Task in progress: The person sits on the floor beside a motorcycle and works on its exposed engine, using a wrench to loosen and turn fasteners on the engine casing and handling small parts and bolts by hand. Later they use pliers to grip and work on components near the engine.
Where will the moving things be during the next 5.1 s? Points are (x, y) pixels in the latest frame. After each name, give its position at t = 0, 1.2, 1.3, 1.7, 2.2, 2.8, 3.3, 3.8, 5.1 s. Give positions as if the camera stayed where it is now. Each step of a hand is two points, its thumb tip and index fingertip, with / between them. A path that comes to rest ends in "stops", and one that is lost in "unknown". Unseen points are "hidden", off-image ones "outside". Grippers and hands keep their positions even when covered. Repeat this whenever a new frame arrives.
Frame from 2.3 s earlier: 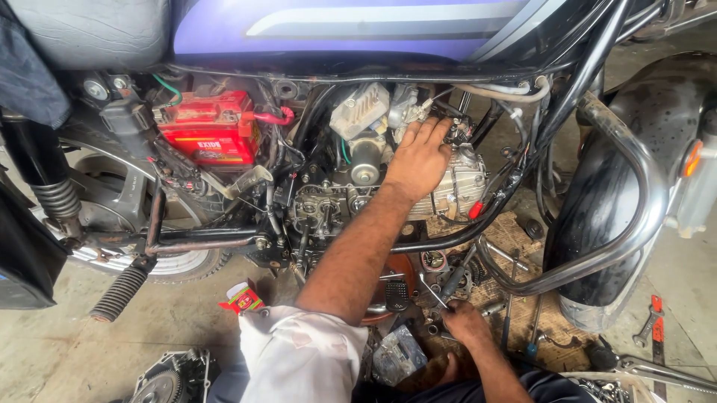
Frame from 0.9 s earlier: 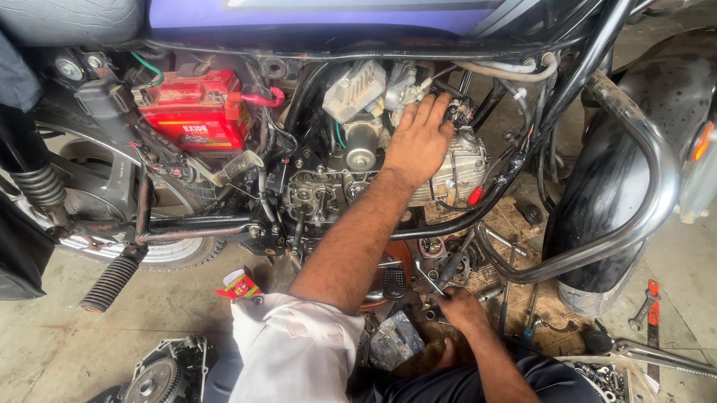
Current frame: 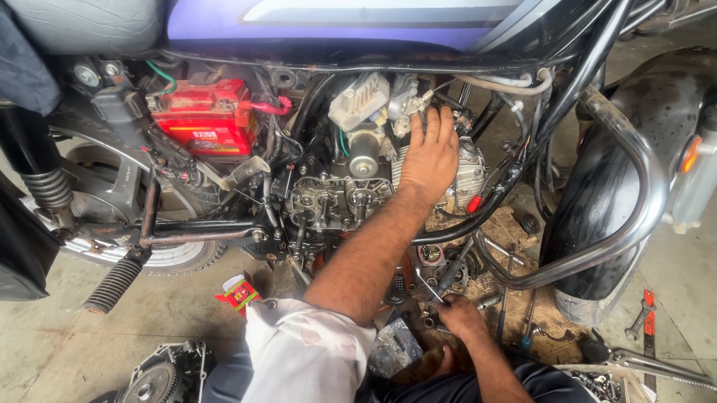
left hand: (446, 152)/(445, 126) (455, 144)/(455, 134) (455, 145)/(455, 133) (448, 149)/(450, 139) (446, 149)/(452, 140) (448, 150)/(456, 140) (459, 150)/(462, 136) (448, 156)/(456, 141) (455, 155)/(458, 146)

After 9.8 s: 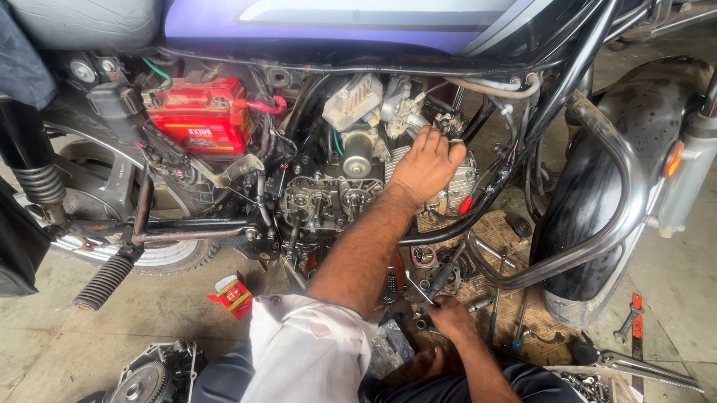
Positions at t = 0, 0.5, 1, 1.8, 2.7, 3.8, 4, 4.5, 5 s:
left hand: (445, 158)/(449, 148) (438, 159)/(447, 150) (451, 153)/(454, 146) (452, 152)/(453, 145) (449, 156)/(453, 148) (440, 149)/(436, 134) (443, 149)/(440, 134) (434, 152)/(433, 146) (441, 149)/(440, 135)

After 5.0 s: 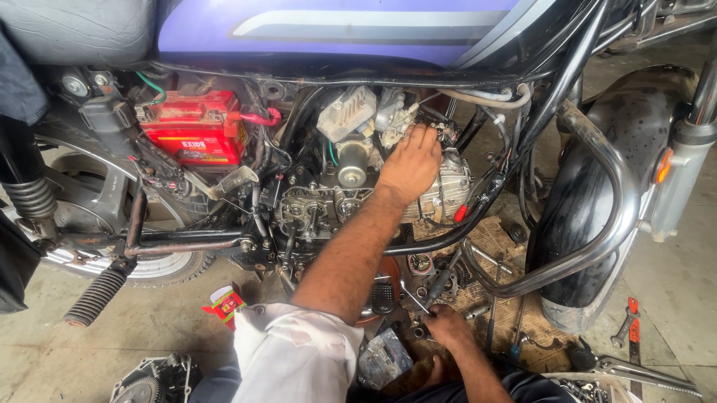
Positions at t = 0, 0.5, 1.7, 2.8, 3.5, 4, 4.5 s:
left hand: (430, 158)/(429, 143) (427, 163)/(426, 154) (428, 157)/(428, 139) (425, 166)/(422, 159) (426, 165)/(424, 156) (435, 158)/(431, 142) (429, 167)/(424, 160)

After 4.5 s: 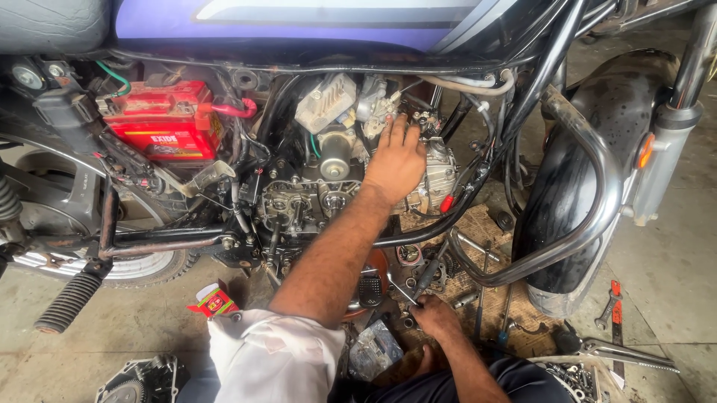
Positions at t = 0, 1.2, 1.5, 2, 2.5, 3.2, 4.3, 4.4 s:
left hand: (416, 155)/(411, 149) (417, 153)/(413, 138) (416, 158)/(413, 145) (428, 155)/(411, 142) (416, 151)/(412, 138) (425, 150)/(412, 140) stops

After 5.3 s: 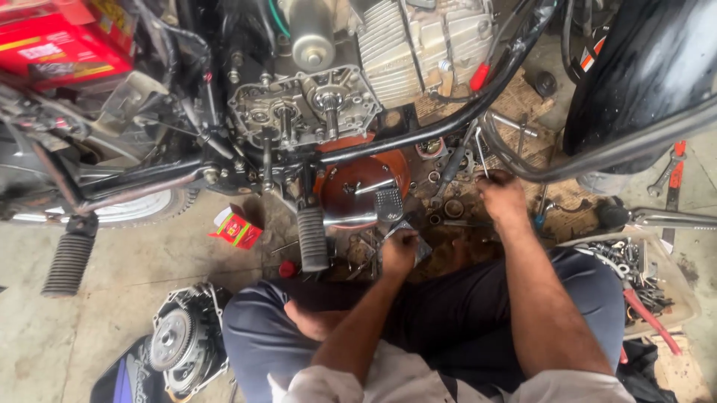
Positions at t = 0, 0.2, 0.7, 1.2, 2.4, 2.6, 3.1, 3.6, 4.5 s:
silver ring wrench: (482, 157) (485, 155) (477, 154) (487, 182) hidden hidden hidden hidden hidden
small metal bolt: (409, 237) (436, 219) hidden hidden hidden hidden hidden hidden hidden
left hand: (418, 237)/(415, 233) (444, 216)/(445, 212) (418, 193)/(405, 171) (446, 309)/(443, 282) (479, 7)/outside (479, 3)/outside outside/(439, 7) outside outside
right hand: (478, 180)/(476, 176) (482, 178)/(478, 175) (477, 175)/(478, 172) (481, 179)/(477, 177) (521, 167)/(514, 162) (517, 170)/(502, 167) (512, 170)/(500, 164) (507, 171)/(495, 168) (461, 142)/(462, 136)

